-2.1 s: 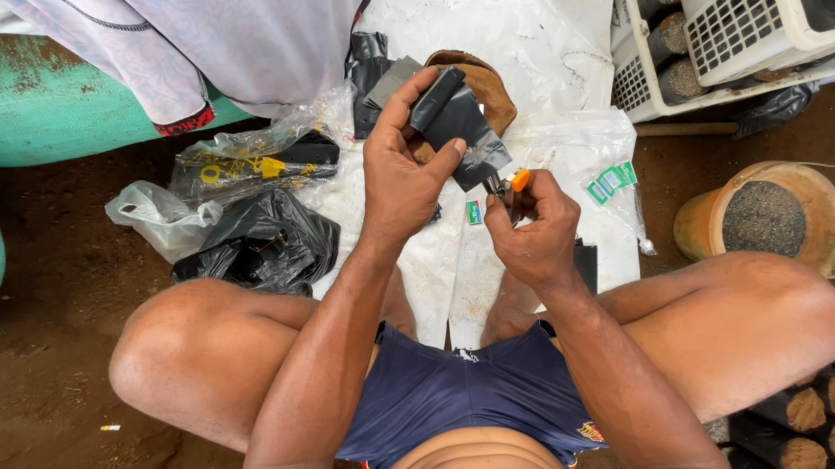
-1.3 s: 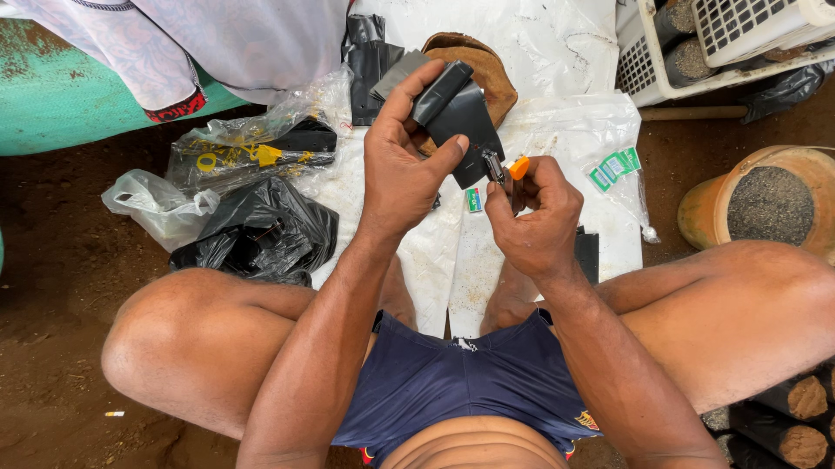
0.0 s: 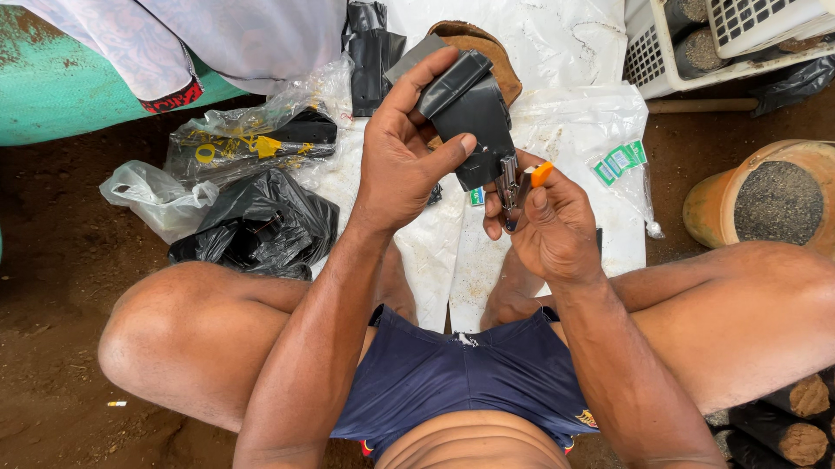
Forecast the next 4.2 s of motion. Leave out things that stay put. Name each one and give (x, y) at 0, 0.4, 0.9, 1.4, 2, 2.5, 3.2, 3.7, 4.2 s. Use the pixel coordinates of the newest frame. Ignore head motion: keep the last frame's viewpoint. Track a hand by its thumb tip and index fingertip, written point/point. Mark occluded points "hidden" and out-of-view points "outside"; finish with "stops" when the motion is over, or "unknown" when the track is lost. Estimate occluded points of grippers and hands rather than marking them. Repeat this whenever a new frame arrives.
bunch of black plastic seedling bags: (467, 115) (467, 120) (470, 123) (474, 121) (479, 124) (481, 129) (483, 134) (495, 129) (491, 119)
small orange-tipped metal stapler: (518, 184) (514, 190) (510, 193) (513, 191) (517, 187) (540, 186) (583, 155) (573, 153) (581, 160)
left hand: (471, 144)/(448, 56) (472, 146)/(453, 63) (476, 152)/(455, 67) (481, 154)/(460, 67) (486, 156)/(465, 71) (485, 157)/(465, 76) (481, 122)/(486, 110) (481, 121)/(501, 97) (467, 106)/(474, 71)
right hand: (544, 190)/(508, 152) (552, 173)/(500, 156) (541, 182)/(498, 163) (547, 178)/(507, 161) (542, 176)/(509, 163) (556, 173)/(521, 164) (534, 152)/(541, 129) (533, 149)/(537, 143) (528, 145)/(526, 154)

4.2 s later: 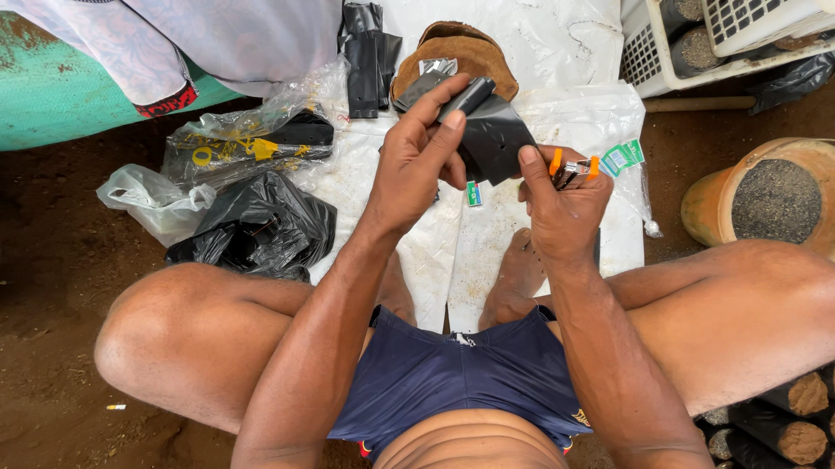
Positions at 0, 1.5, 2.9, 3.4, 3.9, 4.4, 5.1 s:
bunch of black plastic seedling bags: (483, 128) (476, 130) (481, 126) (485, 127) (512, 143) (498, 123) (494, 117)
small orange-tipped metal stapler: (573, 168) (499, 201) (526, 190) (530, 187) (609, 169) (571, 172) (587, 169)
left hand: (458, 115)/(466, 80) (477, 150)/(462, 83) (482, 151)/(469, 74) (486, 149)/(473, 72) (503, 148)/(511, 114) (489, 123)/(492, 77) (481, 119)/(483, 79)
right hand: (520, 153)/(519, 162) (511, 187)/(486, 179) (540, 170)/(514, 165) (552, 169)/(525, 163) (569, 161)/(562, 136) (518, 171)/(536, 135) (533, 157)/(535, 161)

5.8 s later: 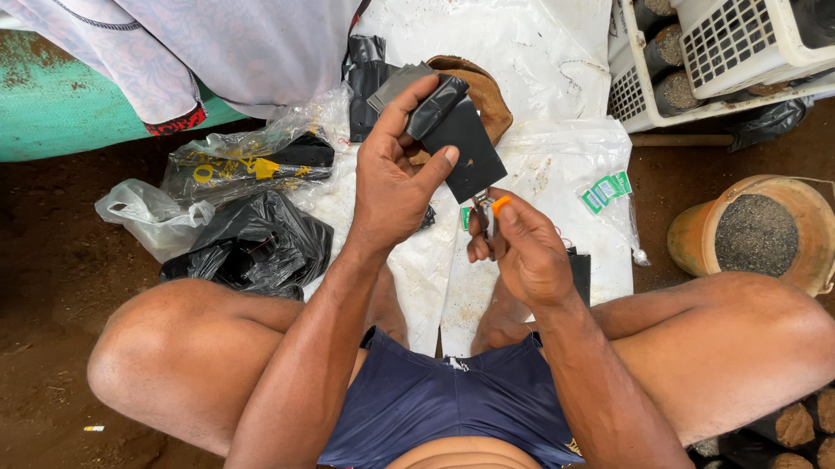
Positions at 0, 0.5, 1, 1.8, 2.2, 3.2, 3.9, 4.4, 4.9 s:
bunch of black plastic seedling bags: (454, 133) (470, 153) (474, 157) (470, 156) (473, 157) (484, 156) (487, 161) (470, 147) (468, 153)
small orange-tipped metal stapler: (489, 218) (488, 226) (487, 227) (510, 218) (513, 215) (554, 204) (563, 210) (553, 201) (490, 229)
left hand: (457, 153)/(434, 83) (474, 177)/(460, 105) (477, 182)/(462, 111) (473, 179)/(459, 108) (477, 177)/(463, 106) (471, 151)/(484, 111) (465, 147)/(478, 117) (475, 170)/(458, 96) (472, 174)/(458, 99)
right hand: (511, 209)/(478, 197) (502, 210)/(477, 203) (498, 212)/(477, 207) (524, 200)/(499, 193) (532, 200)/(505, 191) (503, 200)/(515, 176) (517, 189)/(520, 194) (533, 204)/(517, 189) (506, 216)/(479, 218)

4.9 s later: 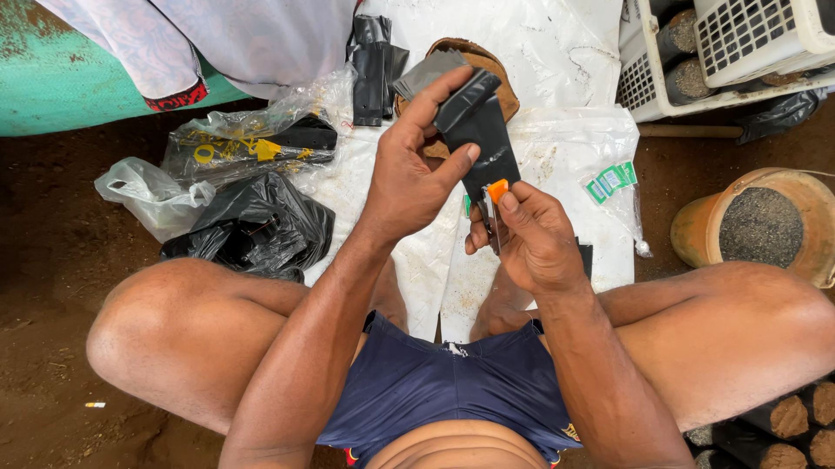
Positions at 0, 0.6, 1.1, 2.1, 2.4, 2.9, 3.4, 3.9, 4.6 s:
bunch of black plastic seedling bags: (474, 128) (481, 136) (478, 131) (488, 136) (508, 152) (495, 125) (500, 127) (499, 127) (482, 125)
small orange-tipped metal stapler: (493, 208) (497, 206) (521, 196) (570, 182) (608, 181) (555, 175) (574, 171) (587, 173) (509, 203)
left hand: (476, 150)/(465, 71) (484, 160)/(473, 83) (481, 154)/(470, 75) (478, 157)/(479, 79) (501, 157)/(508, 131) (488, 125)/(472, 58) (463, 108)/(488, 86) (502, 144)/(485, 70) (484, 147)/(470, 69)
right hand: (510, 195)/(483, 197) (507, 193)/(486, 193) (540, 179)/(505, 178) (530, 178)/(529, 170) (564, 170)/(560, 144) (504, 181)/(519, 149) (516, 165)/(528, 166) (541, 160)/(534, 172) (525, 184)/(496, 180)

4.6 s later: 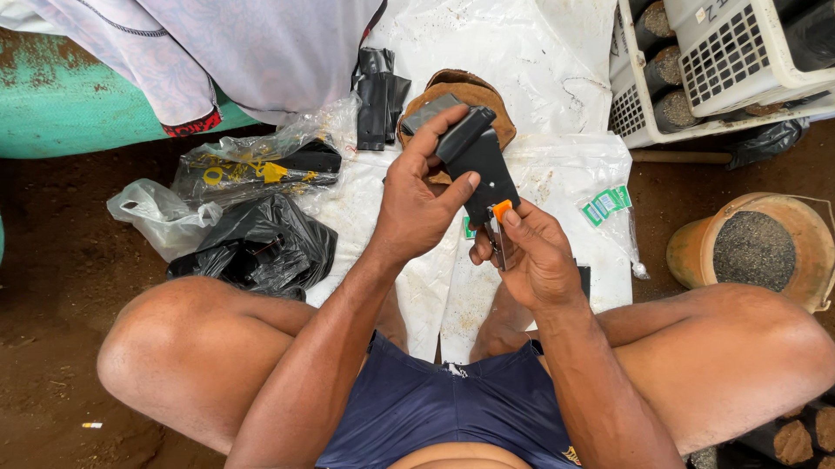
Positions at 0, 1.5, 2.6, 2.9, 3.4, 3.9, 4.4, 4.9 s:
bunch of black plastic seedling bags: (474, 159) (476, 165) (480, 168) (482, 173) (509, 232) (492, 168) (489, 176) (477, 161)
small orange-tipped metal stapler: (500, 229) (513, 222) (552, 230) (553, 225) (564, 200) (548, 213) (567, 217) (548, 213)
left hand: (476, 178)/(462, 109) (481, 187)/(467, 118) (473, 168)/(455, 111) (466, 162)/(481, 128) (512, 224)/(529, 160) (458, 154)/(487, 136) (460, 156)/(475, 131) (480, 183)/(461, 111)
right hand: (514, 213)/(487, 208) (525, 207)/(502, 201) (501, 225)/(513, 188) (490, 224)/(519, 197) (526, 198)/(539, 183) (495, 212)/(513, 202) (520, 200)/(519, 201) (540, 215)/(522, 208)

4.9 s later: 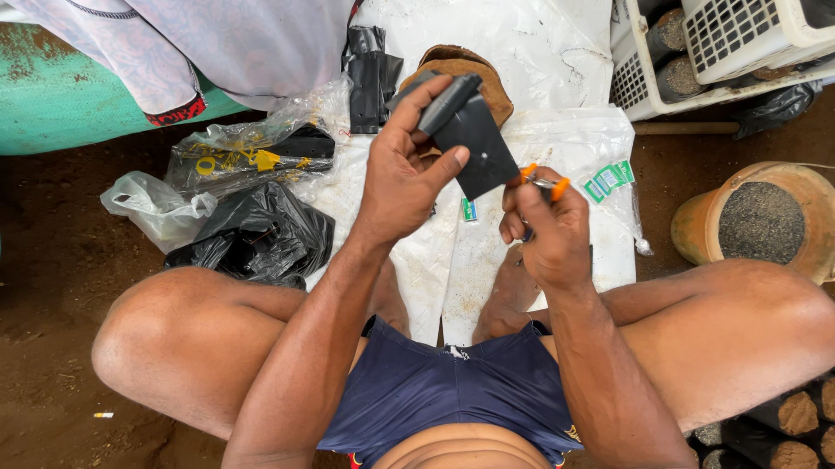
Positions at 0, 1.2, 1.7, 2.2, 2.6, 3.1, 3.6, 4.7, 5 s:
bunch of black plastic seedling bags: (466, 133) (474, 146) (474, 146) (472, 147) (475, 149) (478, 149) (466, 147) (480, 149) (473, 148)
small orange-tipped metal stapler: (541, 186) (497, 210) (501, 210) (515, 204) (516, 203) (585, 191) (551, 206) (569, 193) (558, 187)
left hand: (469, 156)/(447, 81) (479, 169)/(459, 98) (478, 171)/(460, 99) (476, 172)/(457, 99) (478, 173)/(459, 100) (487, 175)/(491, 142) (459, 143)/(440, 83) (468, 149)/(465, 107) (474, 169)/(457, 96)
right hand: (533, 188)/(515, 181) (508, 193)/(485, 192) (516, 192)/(490, 190) (531, 185)/(502, 183) (530, 185)/(505, 185) (547, 190)/(537, 156) (502, 199)/(507, 165) (520, 176)/(522, 181) (515, 189)/(515, 185)

